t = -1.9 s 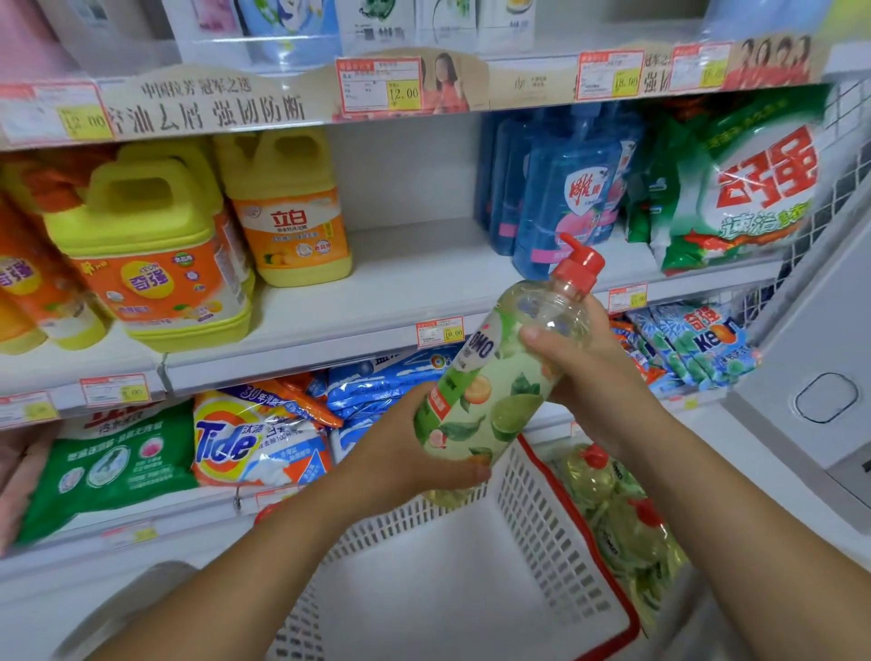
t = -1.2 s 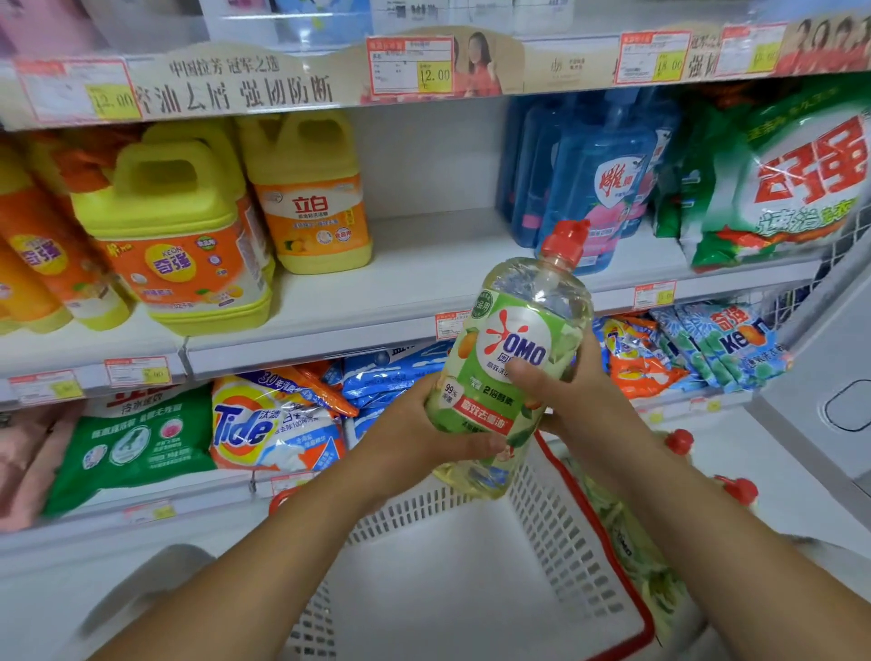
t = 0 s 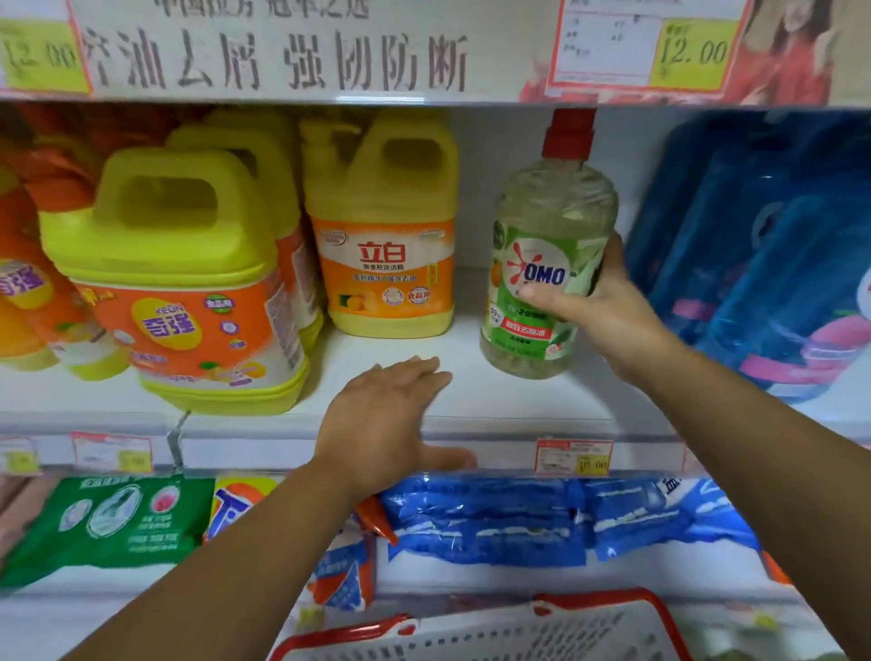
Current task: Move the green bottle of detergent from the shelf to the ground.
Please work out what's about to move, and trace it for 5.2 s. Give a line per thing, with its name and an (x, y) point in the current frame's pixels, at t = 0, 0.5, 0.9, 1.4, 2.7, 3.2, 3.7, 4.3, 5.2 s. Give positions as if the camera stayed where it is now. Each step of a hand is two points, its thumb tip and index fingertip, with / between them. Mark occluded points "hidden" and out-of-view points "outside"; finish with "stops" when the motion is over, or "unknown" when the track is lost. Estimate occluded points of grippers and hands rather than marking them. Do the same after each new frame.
green OMO detergent bottle with red pump: (547, 259) (523, 226) (510, 207) (494, 226) stops
green OMO detergent bottle with red pump: hidden hidden hidden hidden outside outside (817, 632) (596, 272) (591, 223)
left hand: (478, 456)/(452, 361) (478, 450)/(453, 354) (479, 454)/(456, 353) (479, 455)/(455, 360) outside outside outside/(755, 644) (518, 453)/(485, 346) (509, 453)/(491, 351)
right hand: (516, 296)/(563, 232) (496, 288)/(548, 244) (491, 265)/(530, 226) (511, 262)/(543, 240) outside outside outside/(836, 613) (573, 276)/(596, 245) (560, 279)/(609, 231)

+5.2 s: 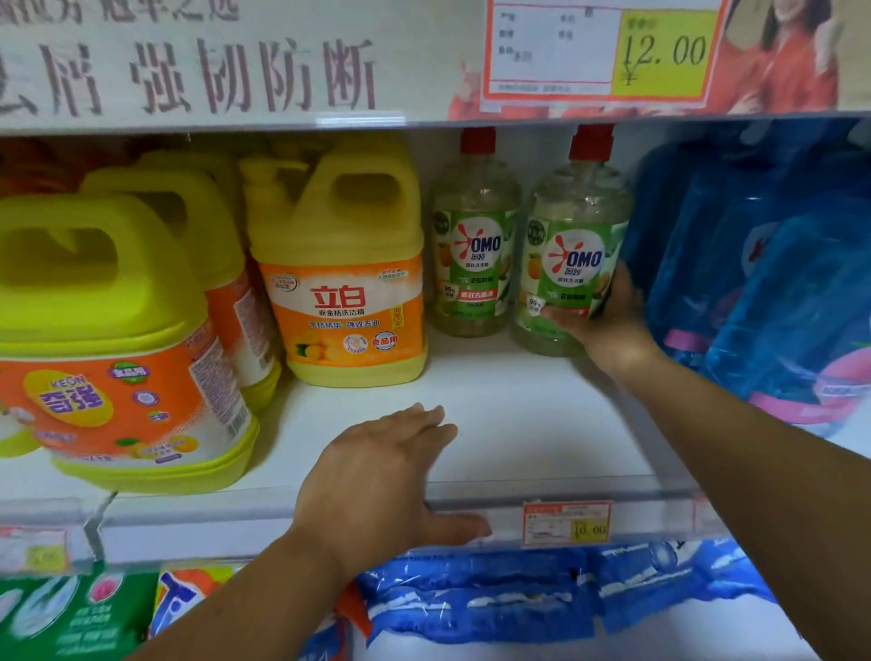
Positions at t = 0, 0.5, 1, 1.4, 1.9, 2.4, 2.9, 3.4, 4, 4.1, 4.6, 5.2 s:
green OMO detergent bottle with red pump: outside outside outside outside outside outside (607, 497) (516, 310) (499, 275) (495, 274) (475, 284) (475, 284)
left hand: (491, 526)/(467, 400) (491, 527)/(460, 417) outside/(639, 625) outside outside unknown
right hand: (541, 313)/(589, 259) (543, 285)/(580, 249) outside outside outside unknown

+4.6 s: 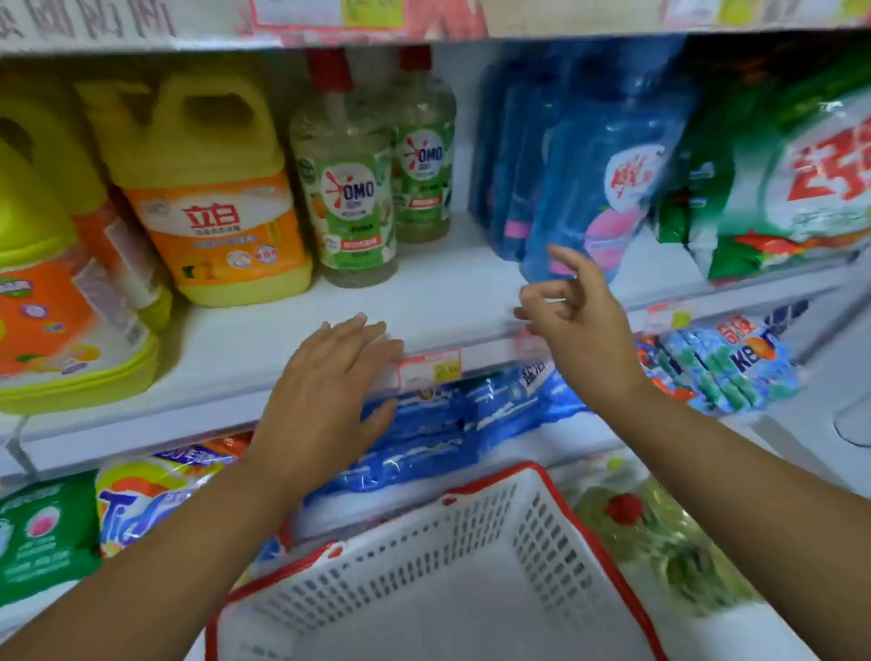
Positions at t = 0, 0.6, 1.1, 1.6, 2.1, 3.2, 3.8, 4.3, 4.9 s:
green OMO detergent bottle with red pump: (612, 521) (617, 529) (666, 515) (637, 424) (480, 254) (436, 191) stops
green OMO detergent bottle with red pump: (701, 566) (701, 566) (701, 566) (701, 566) (701, 566) (701, 566) (701, 566) (741, 583) (612, 471)
left hand: (392, 407)/(391, 349) (596, 533)/(576, 477) (601, 549)/(571, 479) (625, 550)/(592, 421) (449, 325)/(428, 305) (406, 383)/(376, 329) (677, 566)/(634, 504) (654, 577)/(620, 516) (607, 618)/(575, 450)
right hand: (524, 293)/(543, 249) (594, 559)/(626, 507) (647, 522)/(675, 468) (685, 413)/(683, 312) (461, 271)/(488, 235) (473, 234)/(481, 204) (752, 588)/(822, 575) (741, 573)/(790, 552) (697, 513)/(663, 378)

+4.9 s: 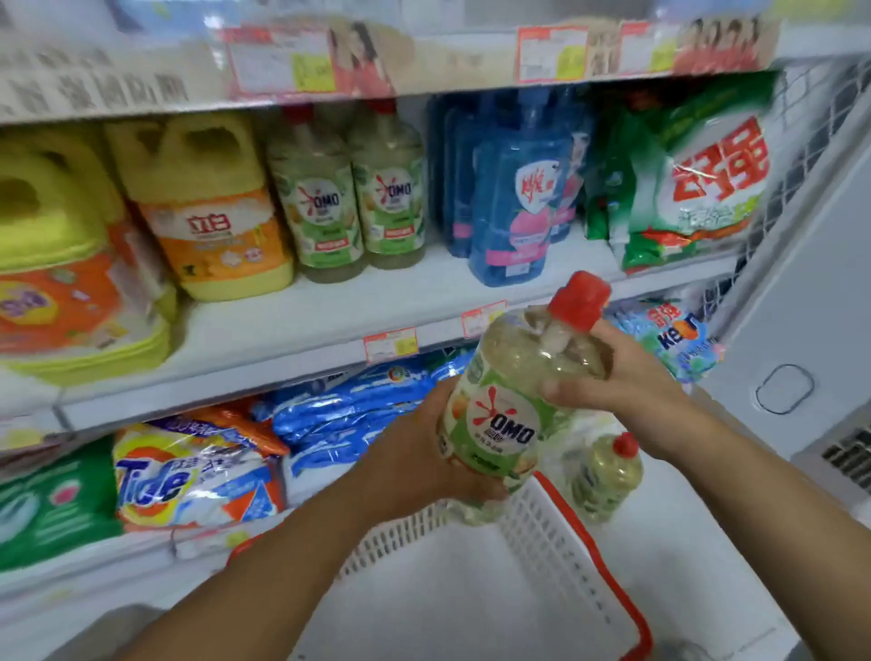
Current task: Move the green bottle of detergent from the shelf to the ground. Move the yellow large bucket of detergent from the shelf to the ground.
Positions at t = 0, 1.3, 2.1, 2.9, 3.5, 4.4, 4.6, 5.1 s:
green OMO detergent bottle with red pump: (517, 402) (331, 222) stops
green OMO detergent bottle with red pump: (606, 476) hidden (610, 465) (593, 364) (423, 215) (411, 218) stops
left hand: (505, 496)/(489, 387) (343, 301)/(306, 258) (562, 453)/(556, 424) (574, 437)/(555, 357) (403, 327)/(372, 273) (332, 355)/(318, 316) (262, 385)/(246, 337) (172, 394)/(146, 342)
right hand: (542, 401)/(536, 325) (331, 253)/(346, 205) (593, 483)/(633, 454) (591, 385)/(600, 317) (405, 242)/(446, 146) (417, 234)/(455, 183) (384, 288)/(400, 247) (184, 211)/(231, 150)

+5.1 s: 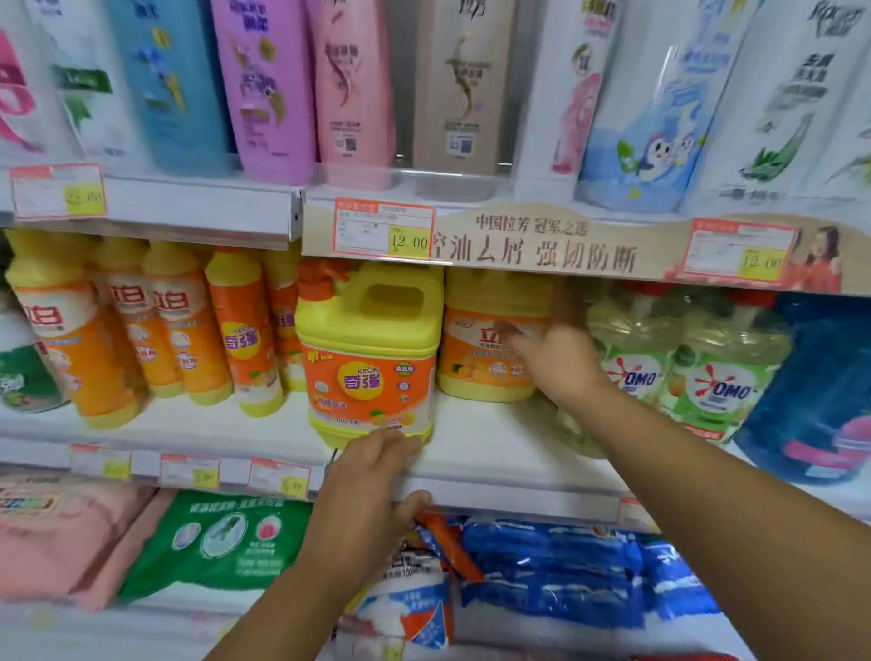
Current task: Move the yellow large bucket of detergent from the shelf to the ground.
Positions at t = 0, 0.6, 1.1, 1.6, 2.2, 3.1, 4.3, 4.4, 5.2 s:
yellow Liby detergent jug with orange label: (493, 334) (493, 335) (491, 335) (501, 355) (552, 548) (562, 646) (503, 618) (510, 623) (552, 660)
left hand: (432, 497)/(422, 434) (401, 509)/(414, 432) (401, 510)/(413, 432) (408, 519)/(413, 435) (537, 645)/(499, 541) outside/(518, 615) outside/(408, 579) outside/(399, 569) outside/(457, 578)
right hand: (495, 325)/(544, 278) (495, 349)/(558, 285) (480, 368)/(554, 320) (486, 383)/(545, 346) outside/(610, 529) (680, 591)/(668, 545) (583, 584)/(573, 580) (585, 595)/(580, 566) (595, 642)/(568, 564)

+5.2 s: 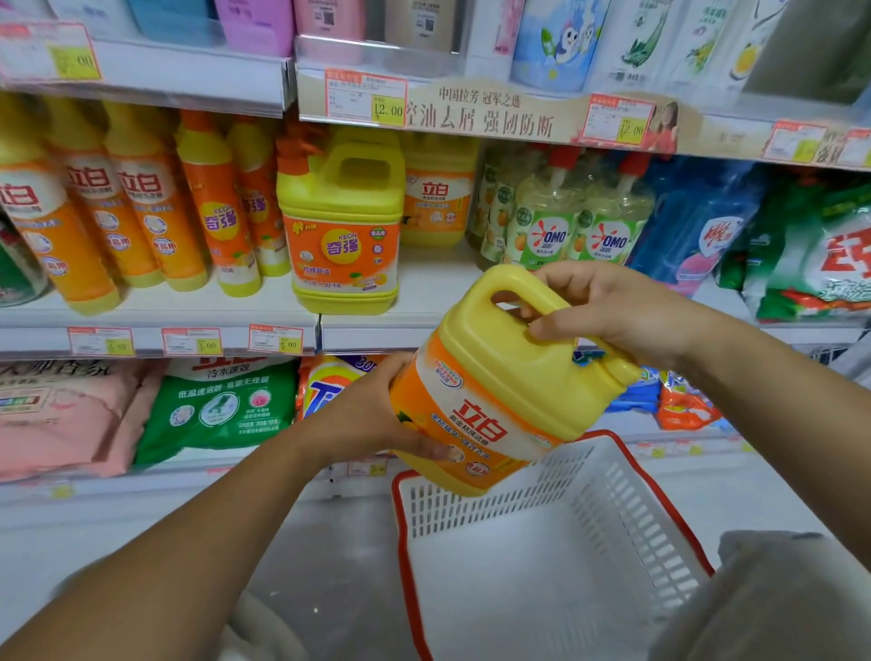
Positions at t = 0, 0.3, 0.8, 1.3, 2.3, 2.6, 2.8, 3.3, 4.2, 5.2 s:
yellow Liby detergent jug with orange label: (501, 384) (501, 379) (495, 408) (463, 377) (436, 417) (347, 441) (312, 485) (326, 499) (338, 480) (338, 480)
left hand: (450, 451)/(437, 363) (461, 449)/(438, 363) (471, 458)/(451, 334) (506, 487)/(420, 374) (411, 458)/(400, 379) (320, 490)/(324, 419) (289, 521)/(281, 457) (307, 502)/(302, 478) (406, 354)/(403, 313) (404, 340)/(402, 310)
right hand: (526, 339)/(511, 314) (532, 315)/(512, 301) (494, 344)/(496, 342) (485, 328)/(502, 334) (460, 355)/(481, 346) (386, 416)/(397, 400) (340, 463)/(342, 440) (350, 504)/(354, 477) (452, 269)/(462, 247) (420, 232)/(467, 210)

